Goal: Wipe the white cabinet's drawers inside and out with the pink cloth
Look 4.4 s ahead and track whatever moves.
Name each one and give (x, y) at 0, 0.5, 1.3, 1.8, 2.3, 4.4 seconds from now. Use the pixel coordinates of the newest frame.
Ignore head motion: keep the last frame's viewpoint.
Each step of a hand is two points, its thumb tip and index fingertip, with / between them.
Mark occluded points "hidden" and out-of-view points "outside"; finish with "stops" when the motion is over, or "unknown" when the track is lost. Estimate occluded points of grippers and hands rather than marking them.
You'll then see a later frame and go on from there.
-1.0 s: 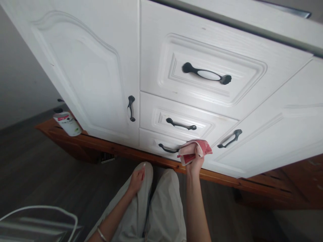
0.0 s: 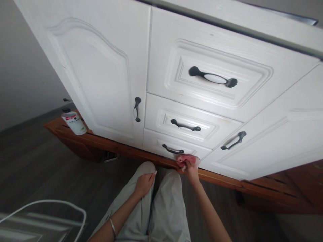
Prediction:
pink cloth: (186, 161) (199, 153) (167, 183) stops
left hand: (155, 173)/(153, 184) (156, 173)/(154, 185) (152, 178)/(153, 182) (152, 179)/(154, 182) (152, 174)/(156, 169) (159, 170)/(162, 170)
right hand: (185, 166)/(182, 160) (196, 157)/(196, 154) (176, 180)/(171, 177) (171, 185)/(170, 180) unknown

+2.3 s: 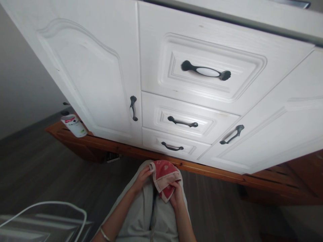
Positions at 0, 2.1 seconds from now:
left hand: (152, 172)/(156, 167) (159, 168)/(163, 168)

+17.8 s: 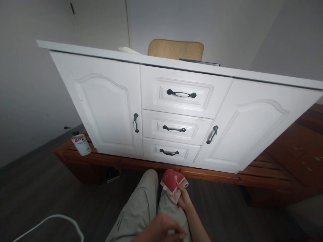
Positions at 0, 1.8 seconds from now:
pink cloth: (174, 184) (210, 165)
left hand: (181, 222)/(187, 219) (161, 212)/(171, 214)
right hand: (177, 184)/(173, 181) (212, 171)/(212, 171)

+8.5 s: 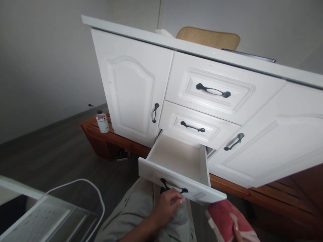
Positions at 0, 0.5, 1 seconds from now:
pink cloth: hidden (210, 181) (206, 159)
white drawer with black handle: (176, 183) (179, 166) (181, 149)
left hand: (184, 202)/(185, 204) (181, 170)/(182, 171) (184, 151)/(184, 152)

